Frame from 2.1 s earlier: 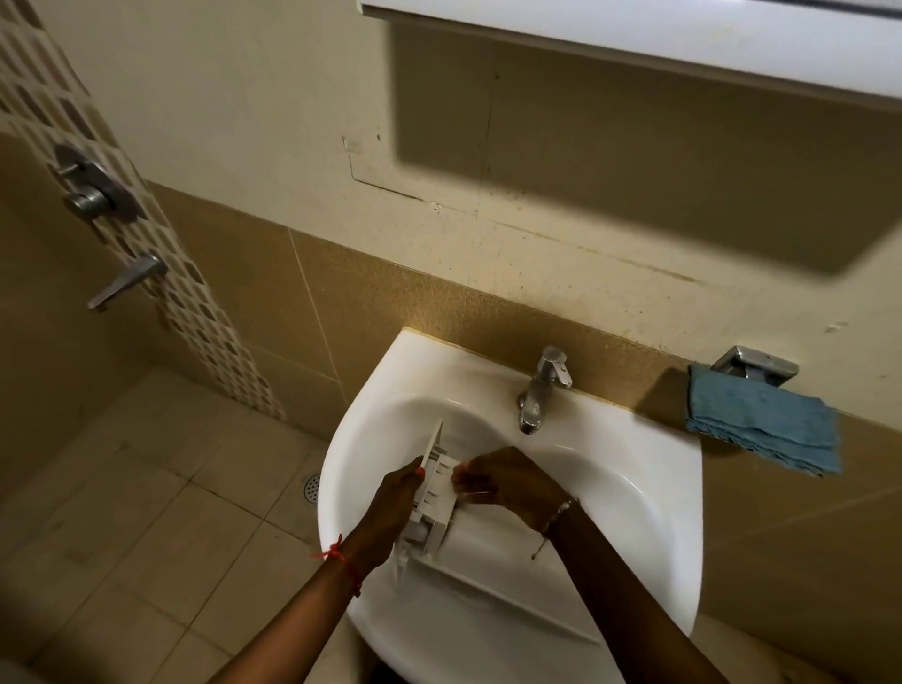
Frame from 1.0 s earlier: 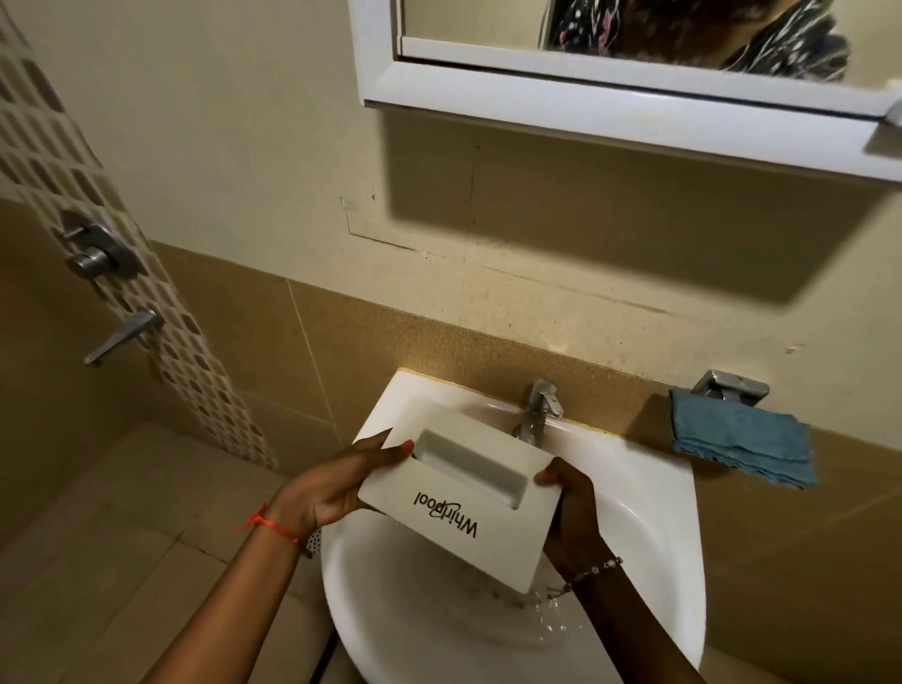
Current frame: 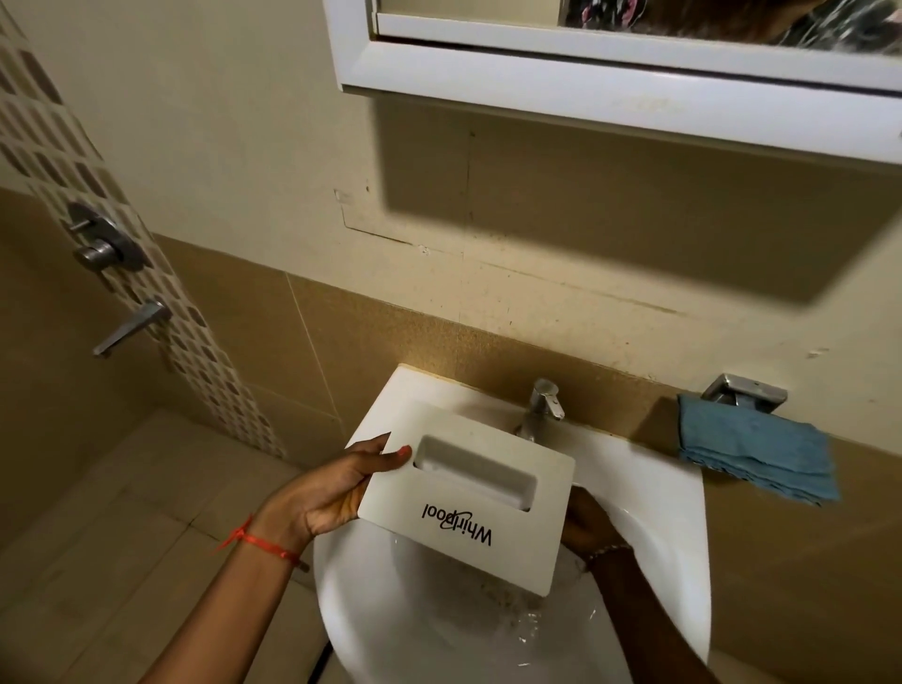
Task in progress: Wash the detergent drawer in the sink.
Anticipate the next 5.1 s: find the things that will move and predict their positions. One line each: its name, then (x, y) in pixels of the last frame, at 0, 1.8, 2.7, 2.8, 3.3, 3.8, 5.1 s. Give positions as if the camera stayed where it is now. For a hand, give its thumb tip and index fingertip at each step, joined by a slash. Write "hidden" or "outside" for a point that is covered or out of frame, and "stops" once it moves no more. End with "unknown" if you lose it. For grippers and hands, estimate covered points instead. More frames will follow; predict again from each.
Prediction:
white Whirlpool detergent drawer: (468, 498) (473, 494) (471, 487) (465, 483) (456, 471) (466, 476) (474, 468)
left hand: (412, 460)/(431, 451) (413, 452)/(427, 439) (415, 445)/(429, 439) (409, 444)/(424, 438) (400, 441)/(415, 433) (413, 436)/(425, 426) (423, 428)/(436, 424)
right hand: (533, 502)/(525, 486) (544, 474)/(529, 463) (591, 449)/(582, 459) (548, 487)/(548, 483) (556, 483)/(550, 468) (524, 418)/(520, 431) (573, 421)/(538, 437)

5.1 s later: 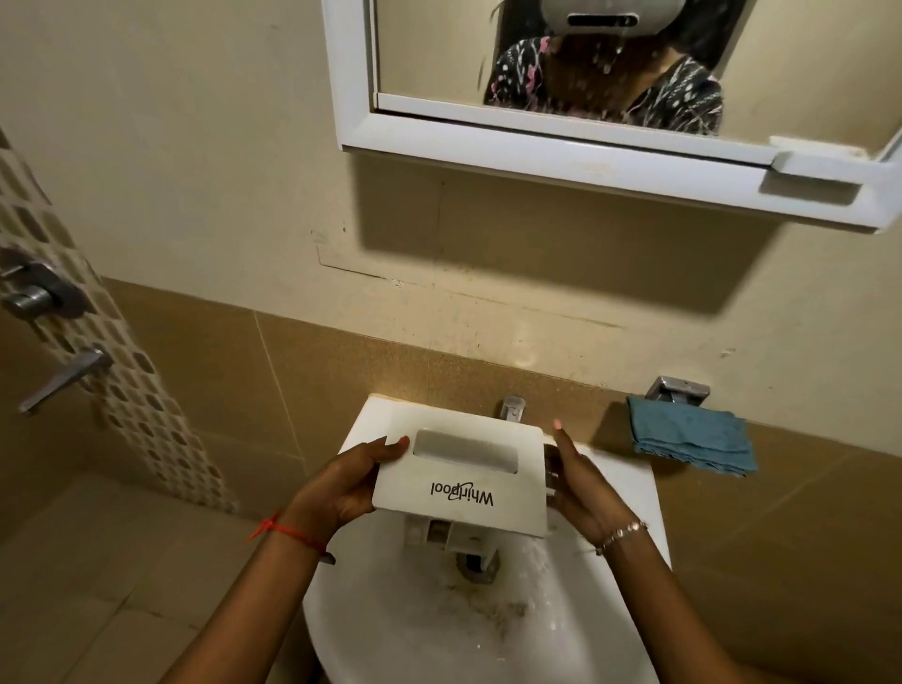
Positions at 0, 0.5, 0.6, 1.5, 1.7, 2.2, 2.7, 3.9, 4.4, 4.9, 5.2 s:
white Whirlpool detergent drawer: (461, 479) (476, 494) (478, 496) (519, 480) (524, 496) (529, 483) (523, 526) (524, 415) (533, 397) (547, 484) (543, 452)
left hand: (411, 446)/(423, 441) (431, 466)/(446, 433) (435, 468)/(451, 430) (470, 491)/(479, 438) (471, 477)/(481, 439) (467, 489)/(481, 440) (450, 574)/(464, 494) (400, 535)/(458, 508) (428, 507)/(457, 481) (463, 533)/(460, 424) (496, 436)/(477, 363)
right hand: (545, 426)/(515, 445) (529, 509)/(529, 462) (533, 509)/(535, 461) (585, 507)/(586, 455) (578, 502)/(580, 457) (605, 498)/(601, 468) (606, 554)/(601, 477) (599, 557)/(588, 551) (618, 524)/(603, 482) (644, 474)/(654, 435) (614, 432)/(638, 389)

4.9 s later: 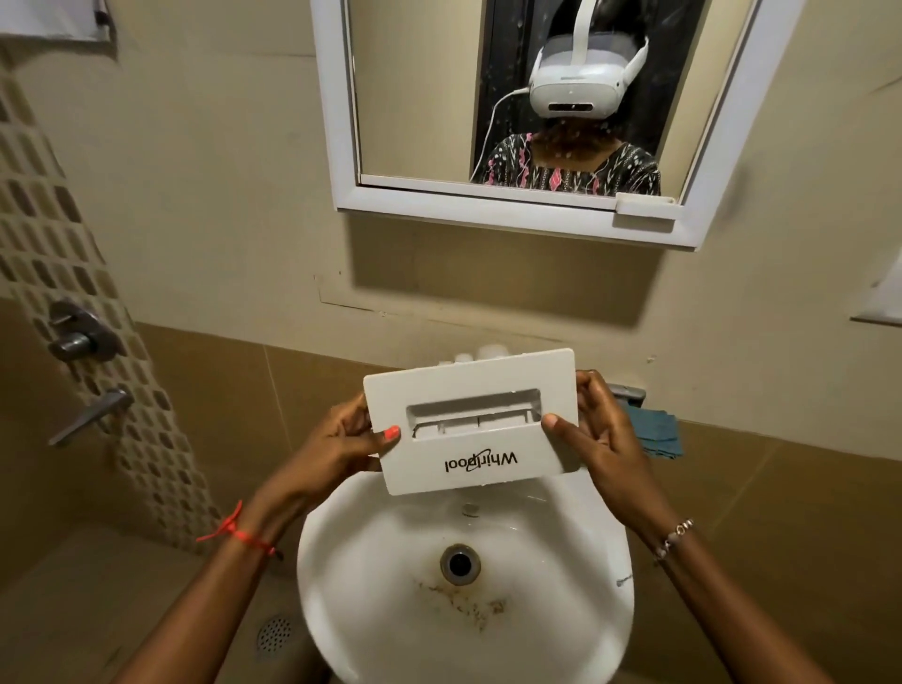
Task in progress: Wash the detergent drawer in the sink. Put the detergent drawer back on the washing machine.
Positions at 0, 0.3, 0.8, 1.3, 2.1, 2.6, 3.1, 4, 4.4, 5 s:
white Whirlpool detergent drawer: (474, 422) (473, 404) (473, 437) (474, 484) (466, 505) (430, 518) (472, 491) (507, 447) (466, 468) outside
left hand: (409, 442)/(416, 388) (438, 390)/(426, 343) (429, 421)/(430, 390) (442, 448)/(440, 424) (477, 472)/(473, 402) (417, 492)/(396, 464) (447, 504)/(434, 506) (454, 448)/(453, 437) (411, 478)/(410, 444) outside
right hand: (543, 414)/(547, 387) (520, 386)/(540, 360) (524, 422)/(535, 407) (524, 454)/(524, 441) (484, 441)/(471, 413) (456, 476)/(489, 419) (502, 513)/(525, 476) (545, 460)/(543, 440) (508, 471)/(504, 447) outside

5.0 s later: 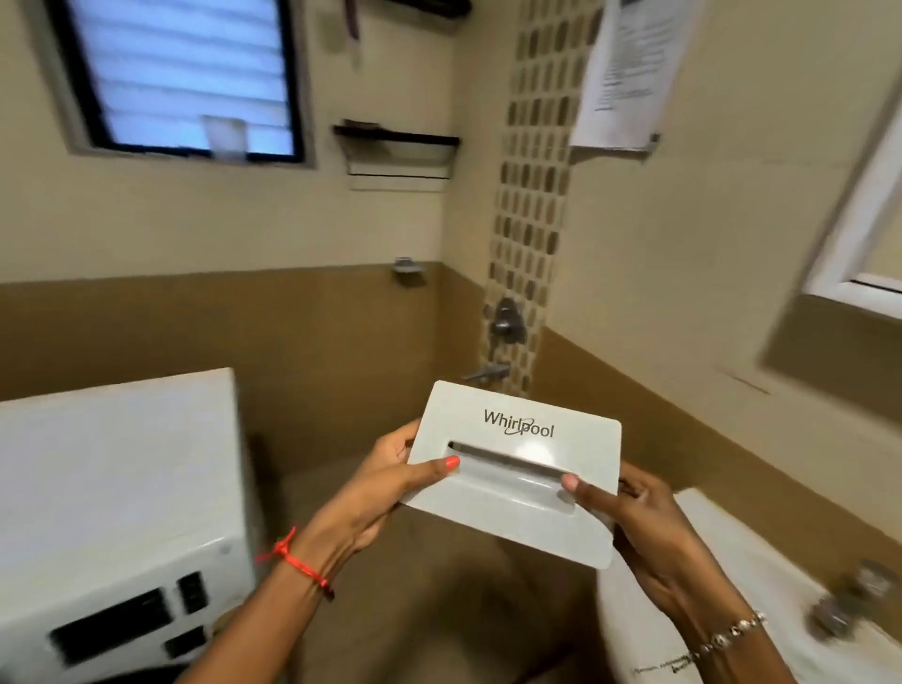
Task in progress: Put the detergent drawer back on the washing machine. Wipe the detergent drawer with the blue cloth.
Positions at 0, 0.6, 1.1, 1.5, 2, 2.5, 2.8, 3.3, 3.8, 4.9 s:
white Whirlpool detergent drawer: (514, 470) outside outside outside outside outside outside stops
left hand: (463, 466)/(464, 426) outside outside outside outside outside outside outside/(25, 520) outside/(498, 636) outside
right hand: (567, 483)/(563, 452) outside outside outside outside outside outside outside/(90, 531) outside outside

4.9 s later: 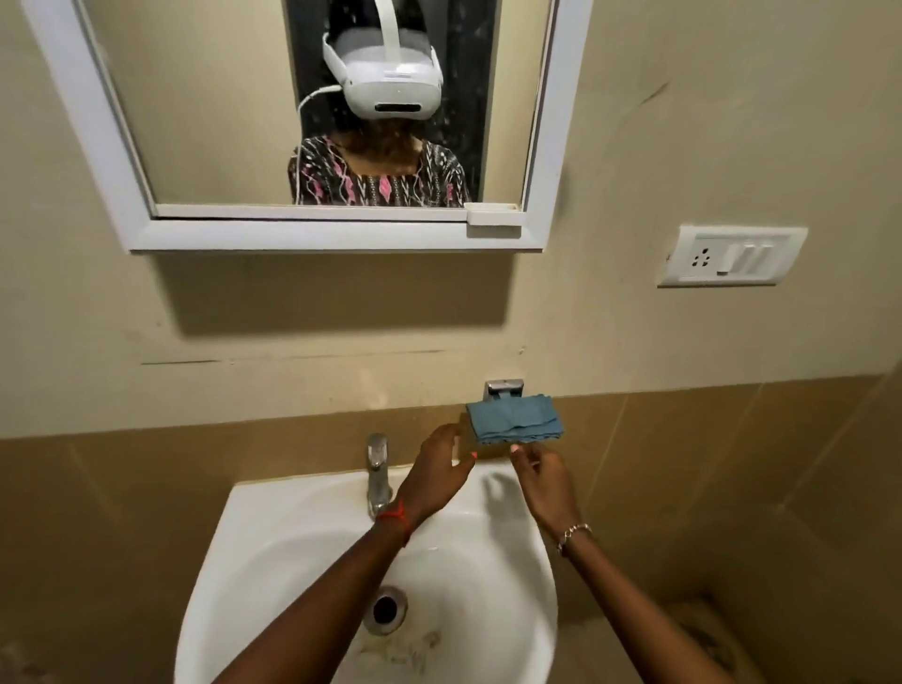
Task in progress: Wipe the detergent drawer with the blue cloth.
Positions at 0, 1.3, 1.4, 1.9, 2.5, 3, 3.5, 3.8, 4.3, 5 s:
blue cloth: (514, 419) (474, 415) (448, 431) outside hidden hidden hidden hidden hidden hidden
left hand: (471, 452)/(466, 426) (438, 414)/(427, 402) (412, 428)/(413, 421) outside unknown
right hand: (515, 448)/(514, 470) (505, 391)/(509, 394) (476, 404)/(473, 401) outside unknown

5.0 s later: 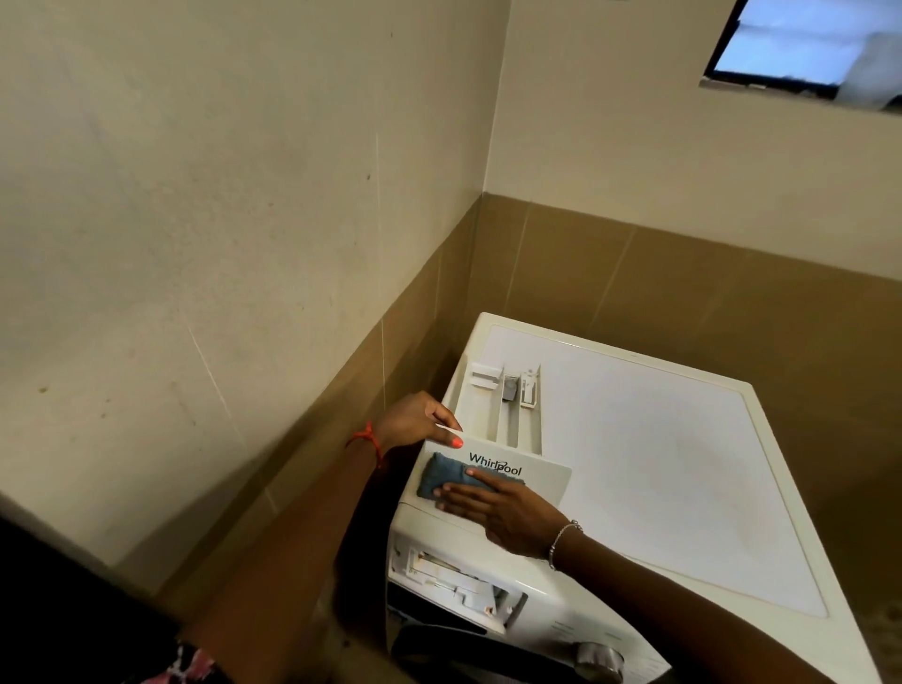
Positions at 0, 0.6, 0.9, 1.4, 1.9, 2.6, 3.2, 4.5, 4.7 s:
white Whirlpool detergent drawer: (498, 437) (493, 435) (494, 424) (491, 438) (537, 444) (532, 451) (532, 446) (534, 481) (534, 478)
blue cloth: (457, 478) (520, 466) (491, 453) (545, 465) (525, 504) (510, 523) (561, 487) (506, 425) (508, 420)
left hand: (461, 444)/(461, 435) (463, 443)/(463, 435) (461, 444)/(462, 437) (462, 449)/(464, 441) (508, 429)/(472, 389) (491, 432)/(467, 397) (497, 419)/(482, 387) (486, 413)/(485, 393) (486, 414)/(486, 392)
right hand: (506, 522)/(463, 497) (554, 496)/(507, 470) (521, 492)/(481, 467) (532, 481)/(554, 437) (550, 489)/(530, 478) (525, 513)/(519, 507) (584, 489)/(588, 483) (459, 456)/(468, 432) (467, 439)/(476, 429)

